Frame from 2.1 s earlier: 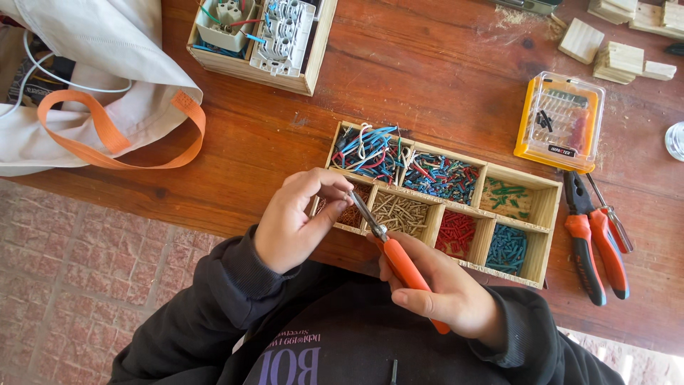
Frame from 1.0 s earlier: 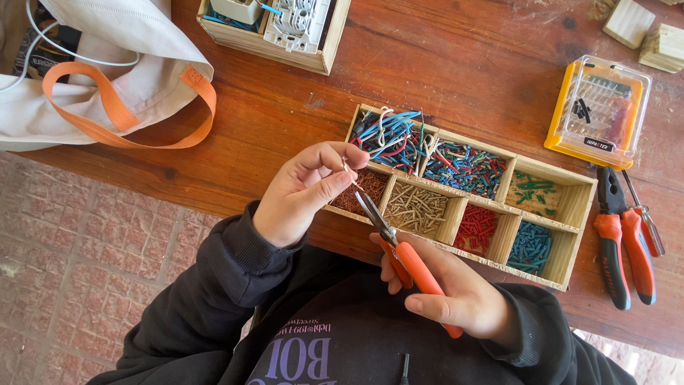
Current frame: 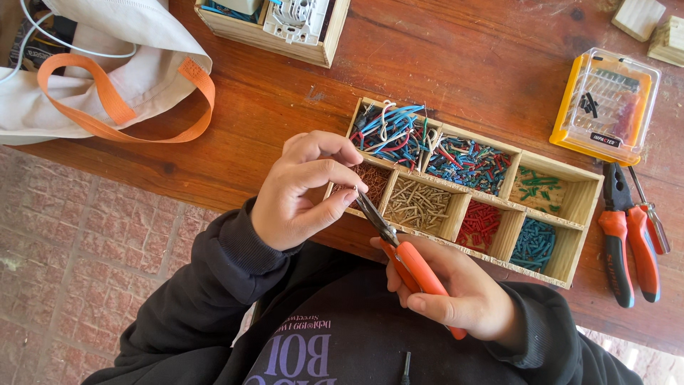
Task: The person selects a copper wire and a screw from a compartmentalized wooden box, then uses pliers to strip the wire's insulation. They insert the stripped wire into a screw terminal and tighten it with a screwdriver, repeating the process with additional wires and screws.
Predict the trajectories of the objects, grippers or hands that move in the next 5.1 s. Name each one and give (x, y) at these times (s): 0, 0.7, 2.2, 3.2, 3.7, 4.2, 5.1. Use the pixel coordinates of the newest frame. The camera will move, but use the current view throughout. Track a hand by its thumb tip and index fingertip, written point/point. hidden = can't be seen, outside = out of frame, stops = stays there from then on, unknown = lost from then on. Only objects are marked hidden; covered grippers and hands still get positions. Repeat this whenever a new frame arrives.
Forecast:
orange-handled snips: (401, 250) (402, 252) (399, 247) (397, 244) (394, 235) (391, 233) (391, 247)
short white insulated wire: (352, 189) (352, 186) (348, 184) (352, 182) (352, 172) (349, 169) (350, 178)
left hand: (354, 192)/(363, 193) (355, 186)/(359, 186) (355, 181)/(356, 193) (355, 177)/(359, 188) (353, 166)/(361, 177) (349, 167)/(358, 176) (349, 171)/(359, 183)
right hand: (408, 303)/(378, 267) (406, 303)/(379, 259) (409, 291)/(372, 250) (409, 287)/(371, 248) (400, 270)/(372, 242) (397, 269)/(372, 238) (414, 269)/(374, 259)

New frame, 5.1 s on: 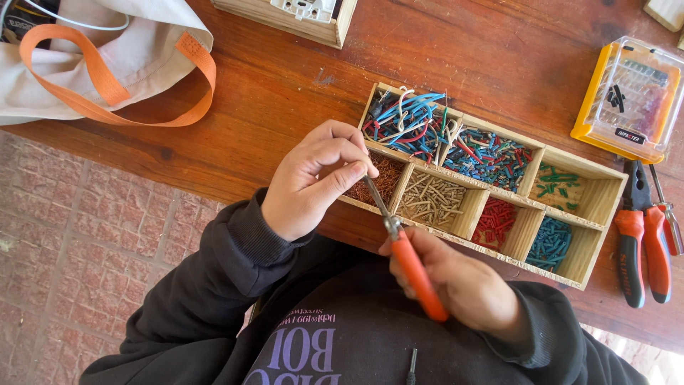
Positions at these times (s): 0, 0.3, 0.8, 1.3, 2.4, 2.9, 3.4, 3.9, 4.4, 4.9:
orange-handled snips: (401, 244) (389, 257) (388, 266) (418, 237) (423, 238) (416, 238) (408, 236) (412, 235) (411, 241) (409, 267)
short white insulated wire: (363, 171) (371, 183) (373, 185) (369, 171) (363, 173) (366, 174) (371, 172) (368, 170) (367, 168) (374, 177)
right hand: (426, 268)/(382, 255) (394, 290)/(373, 249) (388, 306)/(383, 267) (398, 273)/(385, 253) (464, 258)/(385, 265) (462, 240)/(391, 259) (430, 249)/(401, 260) (459, 264)/(400, 263) (436, 272)/(395, 261) (436, 298)/(385, 256)

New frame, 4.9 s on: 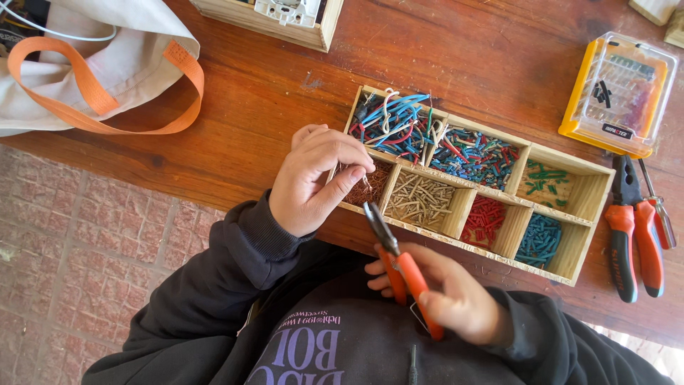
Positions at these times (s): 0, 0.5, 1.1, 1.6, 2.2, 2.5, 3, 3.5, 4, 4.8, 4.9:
orange-handled snips: (400, 265) (407, 274) (400, 241) (397, 241) (395, 240) (396, 240) (397, 238) (395, 235) (397, 248) (485, 273) (508, 294)
left hand: (362, 166)/(370, 172) (362, 175)/(370, 181) (362, 176)/(367, 180) (359, 177)/(370, 179) (360, 176)/(369, 180) (358, 173)/(359, 175) (359, 172)/(357, 175) (356, 169)/(354, 174) (348, 158)/(348, 162) (361, 170)/(360, 179) (359, 172)/(357, 181)
right hand: (425, 295)/(377, 255) (407, 312)/(384, 271) (400, 272)/(378, 239) (392, 270)/(376, 244) (391, 272)/(377, 240) (391, 272)/(379, 239) (393, 267)/(379, 245) (393, 261)/(380, 245) (405, 287)/(378, 240) (508, 327)/(447, 255) (531, 339)/(470, 257)

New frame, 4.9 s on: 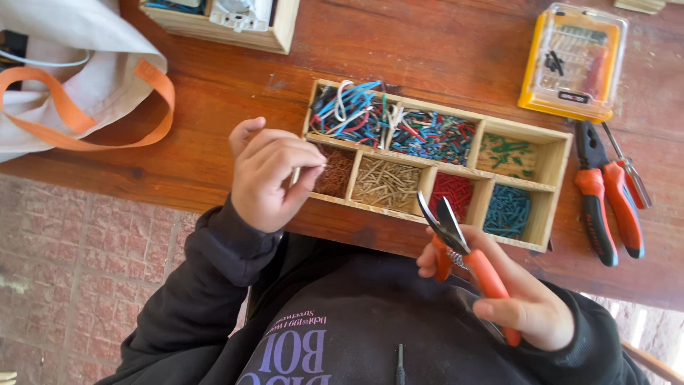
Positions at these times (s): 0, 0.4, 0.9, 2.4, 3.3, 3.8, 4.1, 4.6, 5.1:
orange-handled snips: (464, 260) (626, 273) (616, 214) (635, 201) stops
short white insulated wire: (322, 165) (324, 160) (311, 154) (314, 155) (320, 156) (319, 153) (322, 154) (319, 157) (318, 159)
thin metal tweezers: hidden (596, 233) (596, 233) (331, 171) (337, 160) (343, 163) (346, 167) stops
left hand: (318, 161)/(318, 170) (319, 156)/(317, 156) (304, 144)/(296, 145) (307, 148)/(305, 150) (320, 152)/(315, 154) (322, 151)/(318, 151) (328, 154)/(320, 147) (331, 160)/(324, 157) (328, 161)/(323, 156)
right hand: (487, 300)/(434, 232) (595, 323)/(608, 256) (583, 245)/(650, 203) (356, 189)/(358, 190) (351, 174)/(362, 185) (351, 176)/(364, 186) (353, 176)/(365, 188) stops

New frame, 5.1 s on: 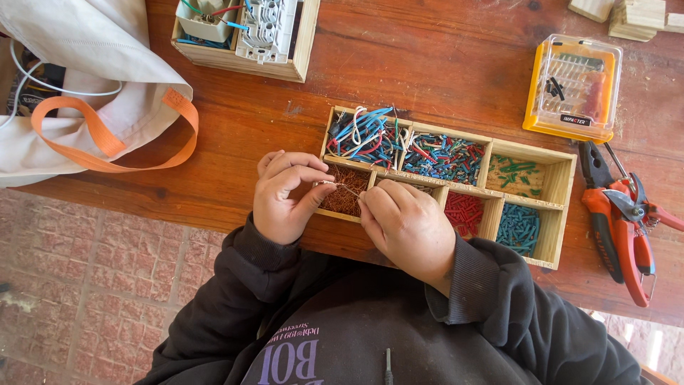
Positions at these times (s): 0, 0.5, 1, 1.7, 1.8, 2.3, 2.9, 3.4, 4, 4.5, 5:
thin metal tweezers: (356, 196) (361, 200) (362, 208) (359, 199) (359, 198) (355, 200) (353, 200) (354, 201) (354, 205) (361, 203) (370, 204)
right hand: (364, 204)/(374, 211) (367, 209)/(379, 216) (376, 215)/(385, 223) (371, 205)/(376, 213) (371, 204)/(376, 214) (368, 205)/(375, 215) (362, 206)/(374, 216) (362, 207)/(373, 216) (364, 211)/(373, 219) (369, 208)/(371, 207) (367, 206)/(365, 201)

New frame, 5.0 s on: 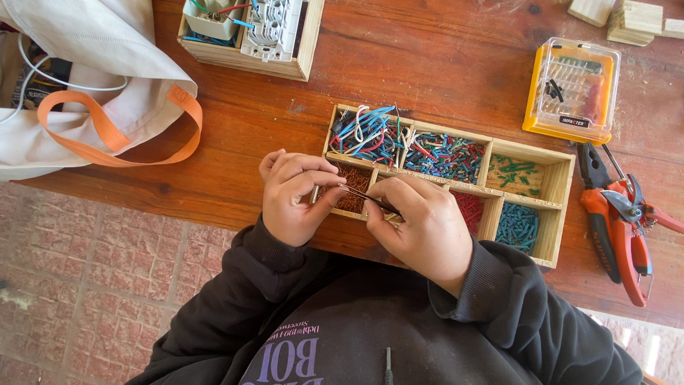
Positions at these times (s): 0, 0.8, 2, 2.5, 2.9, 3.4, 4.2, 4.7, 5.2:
short white insulated wire: (340, 186) (343, 188) (331, 182) (333, 184) (334, 186) (338, 183) (410, 199) hidden hidden
thin metal tweezers: (372, 200) (363, 197) (366, 196) (362, 202) (363, 201) (369, 195) (437, 216) (447, 224) (461, 214)
left hand: (349, 189)/(344, 184) (349, 189)/(344, 188) (333, 180)/(337, 179) (336, 184)/(339, 180) (337, 183)/(341, 181) (333, 180)/(340, 179) (343, 185)/(337, 183) (313, 175)/(327, 179) (295, 177)/(336, 173)
right hand: (369, 202)/(367, 197) (369, 203)/(373, 205) (372, 201)/(371, 197) (369, 204)/(366, 201) (371, 201)/(368, 203) (368, 199)/(369, 197) (436, 217)/(437, 217) (440, 218)/(440, 217) (468, 219)/(463, 208)

